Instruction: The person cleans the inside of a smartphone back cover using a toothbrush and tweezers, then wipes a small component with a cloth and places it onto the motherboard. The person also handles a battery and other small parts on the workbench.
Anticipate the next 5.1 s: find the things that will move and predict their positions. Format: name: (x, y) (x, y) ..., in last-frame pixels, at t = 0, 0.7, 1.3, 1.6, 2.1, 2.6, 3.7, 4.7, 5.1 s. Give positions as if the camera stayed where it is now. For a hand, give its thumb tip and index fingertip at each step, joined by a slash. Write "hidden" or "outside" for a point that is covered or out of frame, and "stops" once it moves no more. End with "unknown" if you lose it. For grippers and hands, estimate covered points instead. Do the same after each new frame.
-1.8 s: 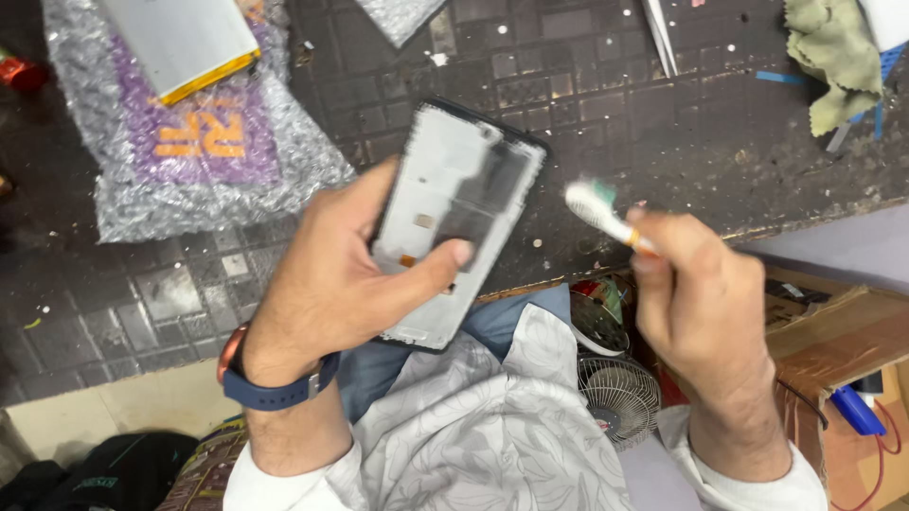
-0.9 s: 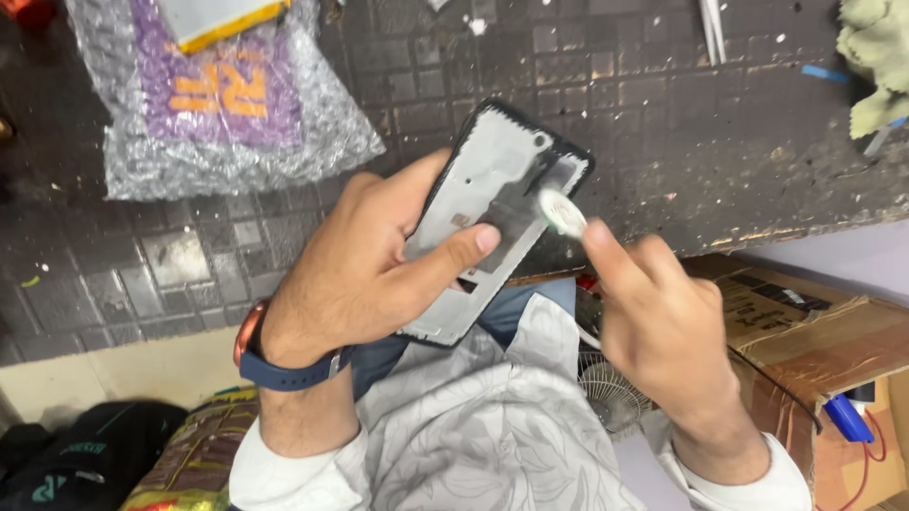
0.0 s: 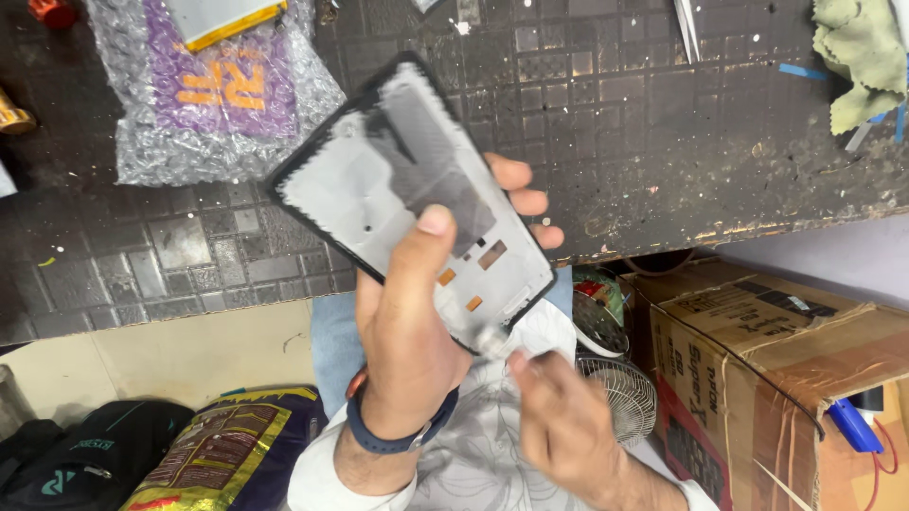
smartphone frame with grey inner plate: (415, 206) (388, 222) (368, 253) (393, 297) (404, 319) (419, 309) (388, 290) (506, 174) (496, 160)
white and orange toothbrush: (506, 352) (529, 371) (566, 373) (543, 370) (544, 400) (524, 373) (635, 379) (652, 111) outside
left hand: (432, 201)/(493, 152) (385, 225)/(427, 148) (267, 352)/(408, 197) (213, 428)/(420, 259) (235, 433)/(444, 290) (237, 404)/(471, 277) (218, 380)/(460, 263) (464, 183)/(446, 132) (460, 182)/(446, 128)
right hand: (538, 389)/(523, 349) (543, 386)/(534, 361) (568, 385)/(579, 360) (550, 390)/(552, 362) (545, 420)/(509, 384) (567, 410)/(542, 367) (641, 392)/(629, 355) (623, 141)/(621, 127) (781, 45)/outside

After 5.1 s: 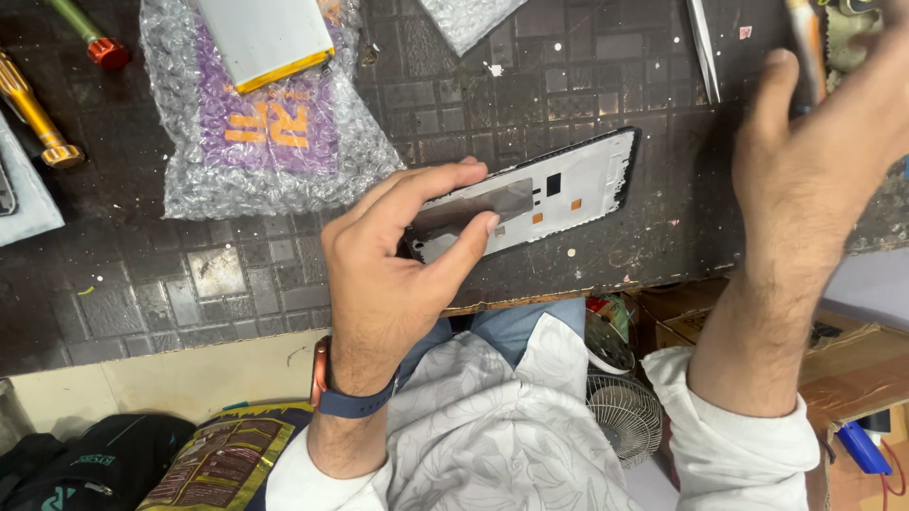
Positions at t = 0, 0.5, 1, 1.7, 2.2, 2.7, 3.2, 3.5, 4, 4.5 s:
white and orange toothbrush: (807, 35) (794, 93) stops
metal tweezers: (702, 40) (723, 35) (677, 265) (675, 260) (624, 268) (657, 269) (643, 275) (647, 276) (674, 289) (652, 281)
left hand: (484, 218)/(472, 168) (485, 224)/(473, 175) (477, 230)/(469, 182) (477, 228)/(469, 187) (475, 227)/(468, 185) (478, 224)/(467, 182) (476, 227)/(469, 182) (476, 224)/(469, 178) (475, 225)/(464, 177) (476, 221)/(461, 163)
right hand: (794, 88)/(863, 34) (757, 96)/(746, 73) (630, 255)/(638, 247) (633, 253)/(638, 253) (579, 262)/(586, 256) (601, 253)/(609, 254) (599, 257)/(607, 255) (599, 260)/(607, 258) (610, 261)/(617, 254) (596, 265)/(603, 264)

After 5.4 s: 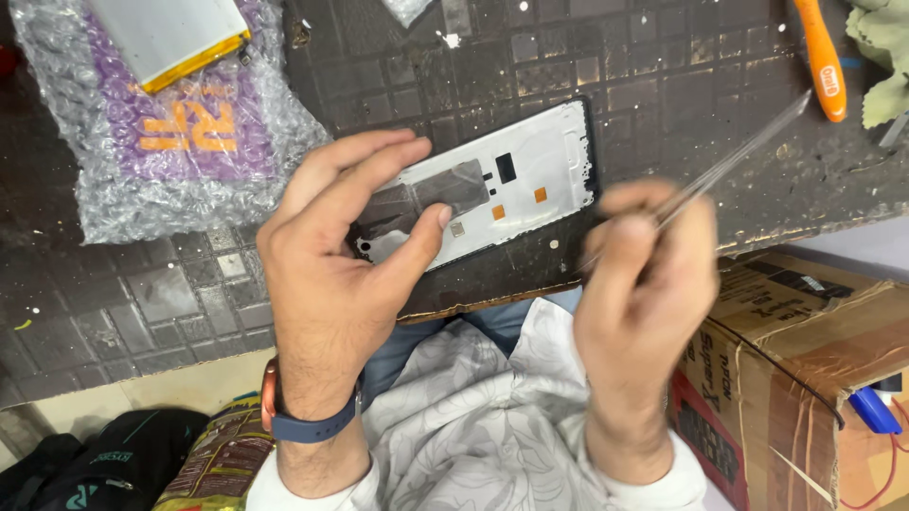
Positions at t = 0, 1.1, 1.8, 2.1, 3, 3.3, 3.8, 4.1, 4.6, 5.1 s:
smartphone frame with grey inner plate: (477, 189) (483, 192) (476, 193) (479, 196) (485, 195) (501, 196) (421, 224) (400, 238) (384, 262) (384, 276)
white and orange toothbrush: (821, 50) (587, 304) (485, 383) (528, 339) (554, 314) (584, 324) (577, 388) (558, 379) (550, 384) (536, 398)
metal tweezers: (703, 180) (699, 38) stops
left hand: (439, 213)/(415, 146) (445, 216)/(425, 149) (443, 216)/(423, 152) (442, 214)/(422, 154) (462, 215)/(429, 155) (479, 216)/(462, 196) (426, 282)/(503, 218) (404, 309)/(472, 203) (377, 325)/(441, 209) (381, 357)/(444, 219)
right hand: (627, 217)/(615, 207) (612, 329)/(614, 272) (527, 378)/(505, 333) (579, 358)/(568, 295) (564, 336)/(548, 282) (576, 352)/(587, 287) (575, 409)/(589, 368) (559, 400)/(565, 374) (551, 401)/(548, 394) (561, 416)/(554, 403)

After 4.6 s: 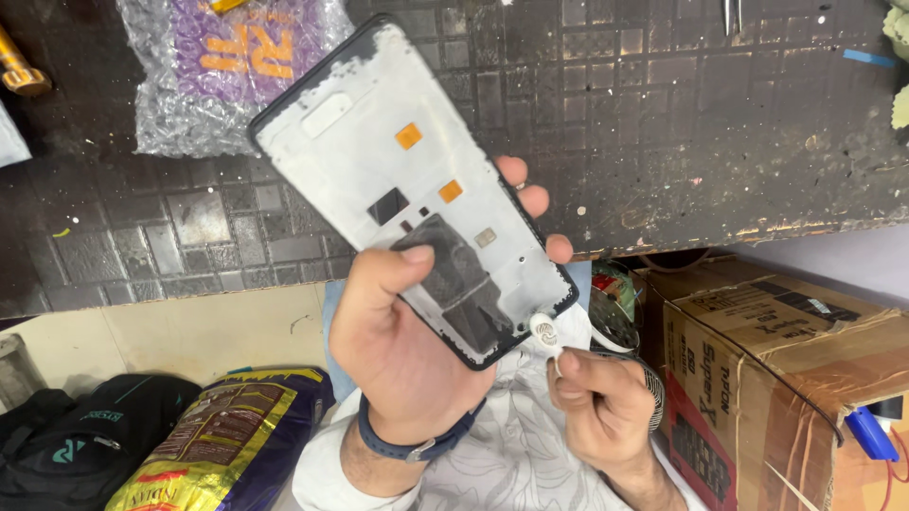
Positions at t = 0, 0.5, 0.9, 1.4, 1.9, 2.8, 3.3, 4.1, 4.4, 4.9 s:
smartphone frame with grey inner plate: (416, 196) (418, 202) (399, 218) (411, 209) (410, 203) (383, 219) (395, 252) (368, 233) (366, 231) (364, 202)
white and orange toothbrush: (555, 362) (541, 372) (577, 347) (620, 395) (568, 351) (570, 365) (594, 401) (576, 385) (593, 354) (584, 364)
left hand: (405, 253)/(475, 154) (409, 275)/(479, 160) (404, 302)/(458, 154) (427, 293)/(494, 163) (443, 302)/(529, 177) (447, 326)/(518, 184) (496, 369)/(561, 234) (452, 350)/(525, 207) (453, 344)/(528, 193) (425, 344)/(513, 186)
right hand: (555, 381)/(553, 372) (564, 395)/(559, 378) (574, 374)/(569, 371) (609, 400)/(597, 379) (558, 372)/(564, 366) (553, 381)/(548, 361) (570, 397)/(580, 391) (555, 380)/(553, 365) (569, 375)/(566, 362) (568, 370)/(571, 358)

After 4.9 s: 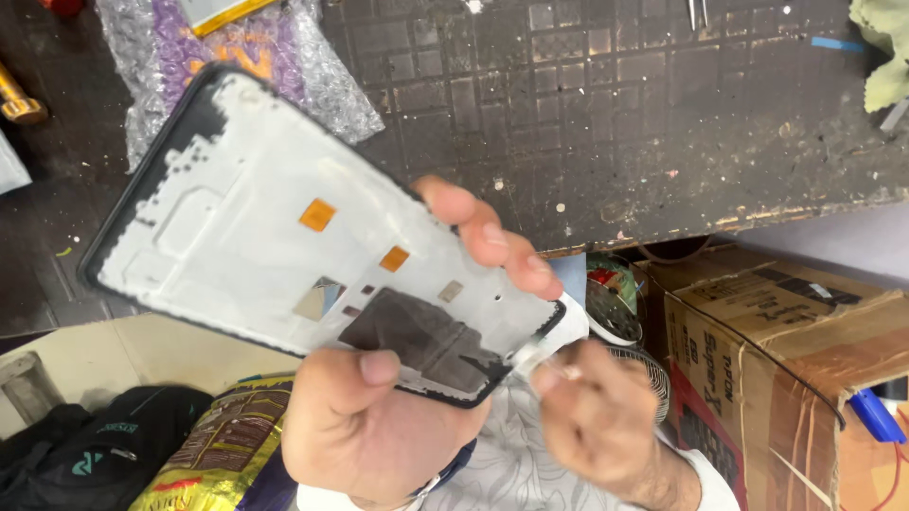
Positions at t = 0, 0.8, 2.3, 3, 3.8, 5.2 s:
smartphone frame with grey inner plate: (315, 244) (350, 279) (376, 283) (380, 270) (359, 146) (396, 140)
white and orange toothbrush: (565, 370) (633, 390) (653, 345) (611, 408) (672, 366) (512, 287)
left hand: (377, 368)/(458, 214) (387, 375)/(459, 232) (400, 389)/(478, 221) (449, 378)/(472, 207) (390, 235)/(462, 112) (405, 169)/(473, 115)
right hand: (554, 377)/(549, 366) (626, 401)/(694, 374) (640, 361)/(639, 370) (542, 329)/(558, 319) (633, 323)/(631, 328) (527, 317)/(523, 278)

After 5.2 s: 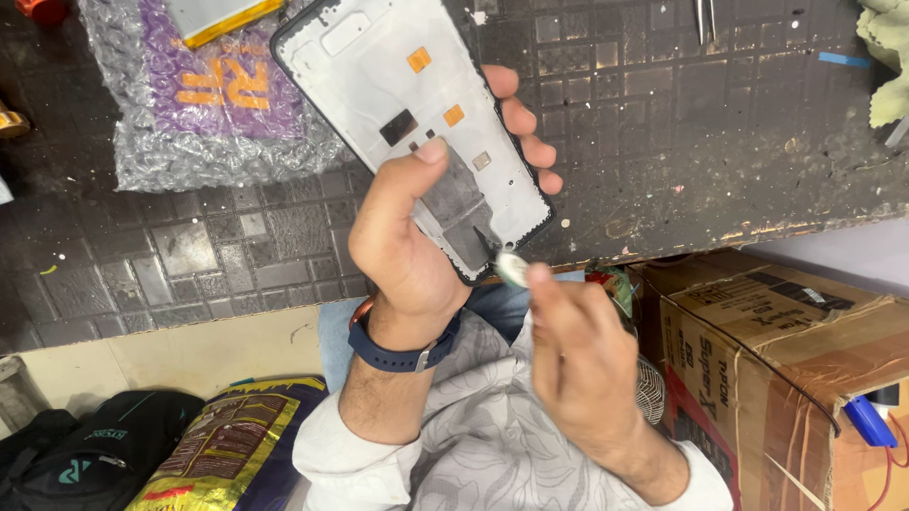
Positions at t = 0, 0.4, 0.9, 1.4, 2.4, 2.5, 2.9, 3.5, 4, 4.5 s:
smartphone frame with grey inner plate: (415, 121) (410, 119) (398, 123) (393, 104) (397, 106) (397, 108) (401, 117) (400, 122) (403, 125) (391, 119)
white and orange toothbrush: (528, 281) (530, 308) (695, 212) (787, 64) stops
metal tweezers: (706, 20) (706, 20) (706, 20) (683, 96) (644, 221) (646, 219) (634, 220) (633, 219) (638, 238) (648, 227)
left hand: (425, 154)/(499, 96) (411, 142)/(495, 97) (403, 144)/(480, 95) (261, 132)/(448, 44) (277, 134)/(473, 81) (274, 134)/(475, 84) (284, 155)/(478, 93) (283, 160)/(473, 102) (286, 162)/(471, 100) (279, 165)/(475, 113)
right hand: (540, 311)/(540, 272) (520, 310)/(506, 282) (680, 216)/(686, 177) outside (570, 236)/(589, 221) (568, 235)/(587, 220) (560, 232)/(578, 220) (559, 234)/(577, 219) (553, 241)/(570, 234) (565, 236)/(581, 228)

